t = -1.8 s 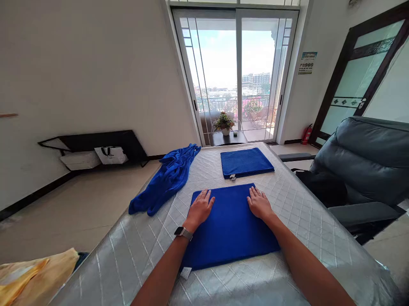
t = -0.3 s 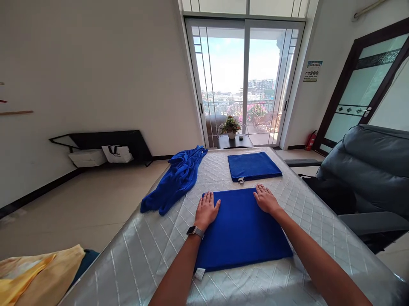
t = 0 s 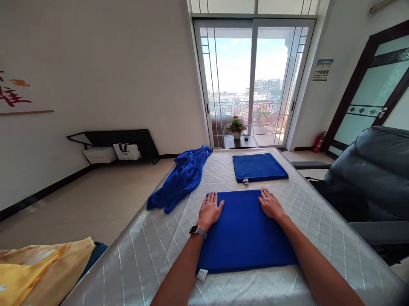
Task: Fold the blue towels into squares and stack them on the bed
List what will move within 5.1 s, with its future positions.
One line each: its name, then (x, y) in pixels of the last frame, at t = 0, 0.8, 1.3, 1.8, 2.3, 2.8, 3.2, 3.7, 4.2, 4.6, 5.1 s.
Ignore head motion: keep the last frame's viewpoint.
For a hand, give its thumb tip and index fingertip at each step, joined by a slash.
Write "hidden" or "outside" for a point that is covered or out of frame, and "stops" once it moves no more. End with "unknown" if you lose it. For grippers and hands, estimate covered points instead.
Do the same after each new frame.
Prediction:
left hand: (222, 201)/(216, 193) (262, 205)/(258, 195) (222, 199)/(215, 192) (219, 200)/(210, 193) (225, 206)/(216, 195) (272, 218)/(265, 204) (235, 219)/(226, 206) (214, 223)/(206, 209) (241, 227)/(236, 211) (276, 238)/(271, 217) (220, 258)/(210, 233)
right hand: (259, 198)/(261, 190) (260, 199)/(260, 190) (259, 197)/(261, 189) (260, 198)/(261, 189) (261, 206)/(263, 195) (264, 210)/(263, 199) (261, 208)/(264, 197) (265, 210)/(268, 200) (265, 221)/(268, 208) (267, 225)/(266, 210) (266, 222)/(268, 209)

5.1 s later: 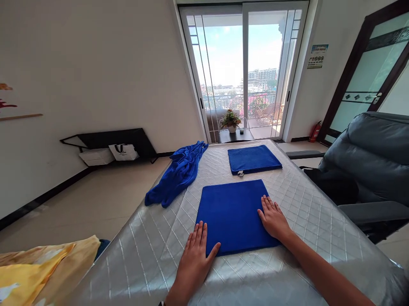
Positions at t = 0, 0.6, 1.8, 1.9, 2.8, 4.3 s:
left hand: (216, 244)/(206, 223) (217, 241)/(209, 223) (204, 244)/(196, 228) (205, 244)/(196, 228) (242, 210)/(235, 197) (244, 203)/(241, 191)
right hand: (259, 210)/(261, 198) (261, 228)/(265, 212) (262, 226)/(263, 211) (259, 217)/(260, 204) (257, 206)/(261, 195) (252, 189)/(256, 181)

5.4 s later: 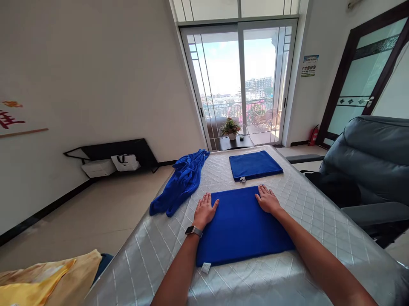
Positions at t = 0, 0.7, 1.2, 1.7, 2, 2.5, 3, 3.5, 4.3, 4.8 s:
left hand: (218, 200)/(210, 193) (237, 201)/(234, 195) (242, 214)/(236, 202) (216, 221)/(208, 209) (216, 221)/(208, 209) (257, 229)/(253, 212) (241, 239)/(236, 218) (221, 250)/(213, 228) (268, 249)/(262, 225) (210, 269)/(216, 258)
right hand: (256, 194)/(259, 186) (256, 203)/(260, 193) (257, 203)/(260, 193) (259, 204)/(261, 194) (263, 221)/(265, 208) (264, 222)/(265, 208) (264, 222)/(265, 208) (269, 231)/(270, 215) (269, 238)/(270, 222) (269, 239)/(270, 223)

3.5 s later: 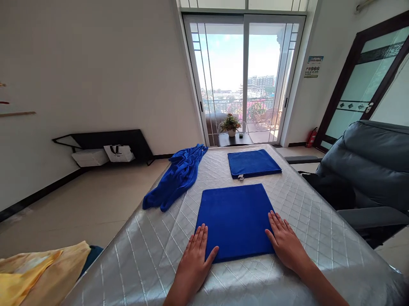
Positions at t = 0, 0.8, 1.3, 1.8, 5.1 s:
blue towel: (235, 219) (235, 219) (235, 219) (235, 219) (251, 127)
left hand: (215, 247)/(208, 225) (264, 248)/(259, 224) (204, 267)/(211, 256) (204, 264)/(205, 260) unknown
right hand: (265, 230)/(267, 214) (265, 238)/(267, 221) (265, 238)/(266, 222) (280, 250)/(276, 250) (280, 116)/(278, 115)

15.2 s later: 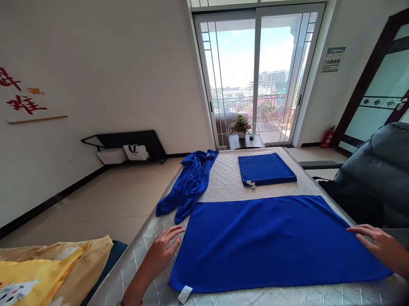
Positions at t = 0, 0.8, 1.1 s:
left hand: (180, 238)/(186, 230) (200, 204)/(203, 198) (214, 215)/(214, 204)
right hand: (340, 228)/(334, 227) (271, 215)/(267, 204) (253, 216)/(250, 205)

